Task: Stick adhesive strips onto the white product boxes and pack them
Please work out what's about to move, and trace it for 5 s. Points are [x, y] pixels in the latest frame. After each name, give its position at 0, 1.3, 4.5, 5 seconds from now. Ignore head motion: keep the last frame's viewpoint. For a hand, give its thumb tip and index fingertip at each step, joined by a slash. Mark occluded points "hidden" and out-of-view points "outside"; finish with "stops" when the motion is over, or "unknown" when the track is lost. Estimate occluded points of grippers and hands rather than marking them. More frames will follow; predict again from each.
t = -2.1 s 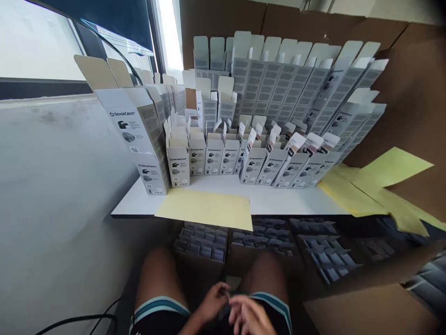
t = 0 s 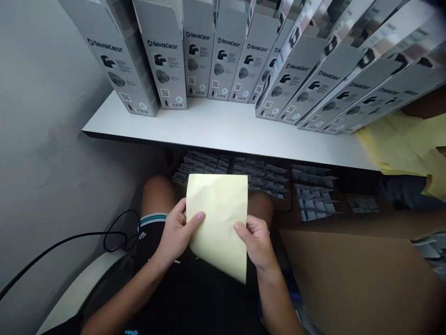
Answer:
yellow adhesive backing sheet: [217, 221] [225, 226] [273, 145] [273, 145]
white SilverCrest product box: [167, 58] [167, 58] [217, 183] [214, 201]
left hand: [204, 212]/[201, 198] [214, 232]/[218, 235] [180, 159]/[185, 172] [189, 195]/[193, 191]
right hand: [233, 222]/[225, 227] [223, 236]/[222, 249] [238, 220]/[234, 215] unknown

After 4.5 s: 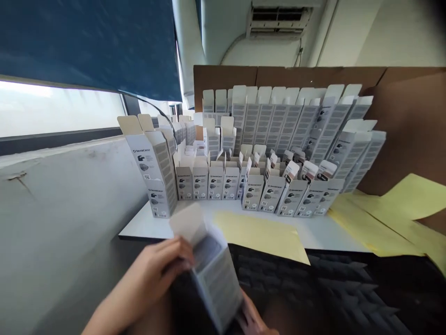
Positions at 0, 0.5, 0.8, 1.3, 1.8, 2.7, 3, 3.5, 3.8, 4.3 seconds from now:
white SilverCrest product box: [215, 277] [210, 300] [217, 293] [205, 292] [202, 277] [200, 279] [202, 278] [209, 293] [212, 295] [198, 262]
left hand: [186, 257]/[188, 266] [189, 288]/[192, 283] [203, 313]/[194, 276] outside/[201, 324] outside/[195, 306] outside/[194, 305] outside/[194, 304] outside/[196, 322] outside/[197, 334] [201, 295]/[185, 252]

